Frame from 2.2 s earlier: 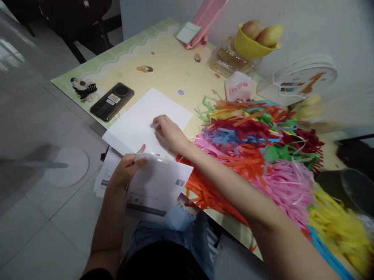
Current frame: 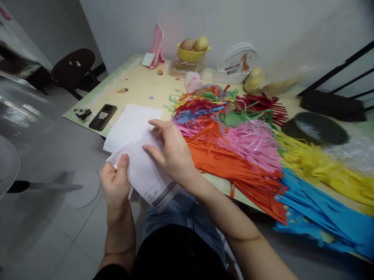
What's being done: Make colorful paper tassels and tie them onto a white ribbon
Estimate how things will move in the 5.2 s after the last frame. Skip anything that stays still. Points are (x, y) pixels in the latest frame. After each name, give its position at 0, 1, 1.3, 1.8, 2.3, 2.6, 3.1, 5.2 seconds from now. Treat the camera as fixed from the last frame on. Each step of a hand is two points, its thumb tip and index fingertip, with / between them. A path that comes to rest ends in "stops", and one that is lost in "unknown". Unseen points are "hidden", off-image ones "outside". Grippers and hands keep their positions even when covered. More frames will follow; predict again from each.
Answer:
white packaging bag with a printed tassel picture: (146, 170) (135, 110) stops
multicolored paper tassel garland on a white ribbon: (200, 110) (200, 110) (216, 101) (247, 94) (318, 81) (345, 90) outside (329, 121)
left hand: (125, 153)/(129, 154) (124, 101)/(128, 104) (196, 108)/(196, 109) (209, 74)/(210, 65) (213, 97)/(210, 79) (197, 99)/(192, 101) (218, 106)/(214, 108) (207, 100)/(194, 100)
right hand: (147, 145)/(151, 123) (218, 92)/(213, 89) (240, 98)/(240, 98) (296, 60)/(293, 63) outside outside outside outside

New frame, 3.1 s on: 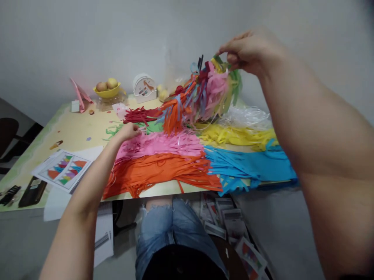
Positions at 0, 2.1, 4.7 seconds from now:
multicolored paper tassel garland on a white ribbon: (199, 97) (187, 124) outside
left hand: (141, 133)/(140, 134) (106, 148)/(100, 149) outside/(125, 266)
right hand: (220, 52)/(218, 55) (219, 89)/(221, 93) unknown

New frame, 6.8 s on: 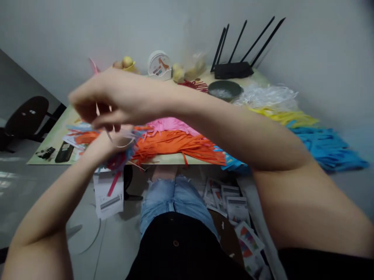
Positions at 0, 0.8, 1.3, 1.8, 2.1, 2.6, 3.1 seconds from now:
white packaging bag with a printed tassel picture: (73, 140) (73, 140) (73, 140) (73, 140) (79, 141) (81, 139) (91, 140)
multicolored paper tassel garland on a white ribbon: (114, 148) (80, 123) (100, 150) (115, 160) (123, 138) (112, 155) (121, 146)
right hand: (104, 115)/(107, 114) (126, 141)/(130, 153) (125, 77)/(118, 88) (121, 161)/(105, 154) (125, 133)/(113, 129) (112, 149)/(109, 151) (109, 151)/(109, 153)

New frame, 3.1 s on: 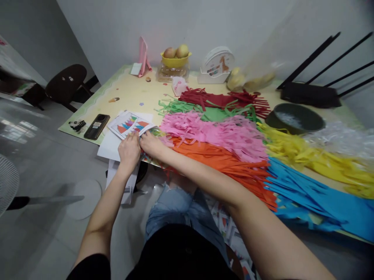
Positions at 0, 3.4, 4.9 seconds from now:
white packaging bag with a printed tassel picture: (131, 126) (207, 177) (206, 180)
multicolored paper tassel garland on a white ribbon: (153, 140) (210, 145) (204, 168)
left hand: (137, 138)/(137, 132) (174, 187)/(170, 168) (194, 192)/(184, 185)
right hand: (141, 142)/(139, 143) outside/(338, 137) (236, 191)/(243, 165)

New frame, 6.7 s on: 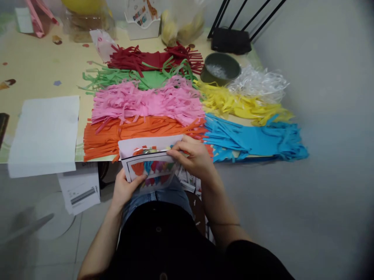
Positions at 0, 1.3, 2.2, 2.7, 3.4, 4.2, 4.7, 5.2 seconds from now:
white packaging bag with a printed tassel picture: (151, 163) (148, 167) (148, 173) (148, 173) (150, 177) (153, 182) stops
left hand: (145, 174)/(138, 164) (123, 149)/(123, 146) (139, 151)/(139, 147) (141, 149)/(145, 140) (145, 152)/(147, 150) (148, 162)/(155, 158) (139, 159)/(134, 159) (134, 160)/(134, 154)
right hand: (167, 151)/(173, 158) (170, 142)/(172, 129) (168, 148)/(154, 144) (169, 151)/(154, 148) (164, 153)/(153, 148) (169, 161)/(156, 155) (171, 162)/(159, 158) (172, 160)/(161, 157)

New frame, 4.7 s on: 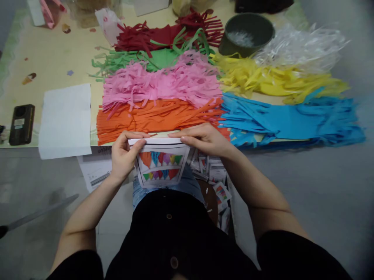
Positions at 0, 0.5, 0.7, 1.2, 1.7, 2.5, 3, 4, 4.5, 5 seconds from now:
white packaging bag with a printed tassel picture: (161, 163) (161, 163) (161, 161) (162, 161) (159, 161) (161, 164) (162, 164) (163, 163) (159, 163) (142, 164)
left hand: (145, 140)/(141, 140) (140, 141)/(142, 136) (139, 139)/(142, 135) (139, 145)/(145, 138) (138, 149)/(141, 144) (143, 155)/(142, 134) (141, 156)/(142, 132) (143, 159)/(144, 136) (137, 152)/(138, 145) (135, 150)/(137, 147)
right hand: (179, 141)/(167, 139) (180, 141)/(168, 138) (180, 140)/(168, 137) (181, 139)/(170, 137) (179, 147)/(167, 141) (167, 136)/(158, 138) (164, 141)/(155, 138) (162, 145)/(151, 144) (168, 145)/(157, 142) (153, 145)/(147, 143)

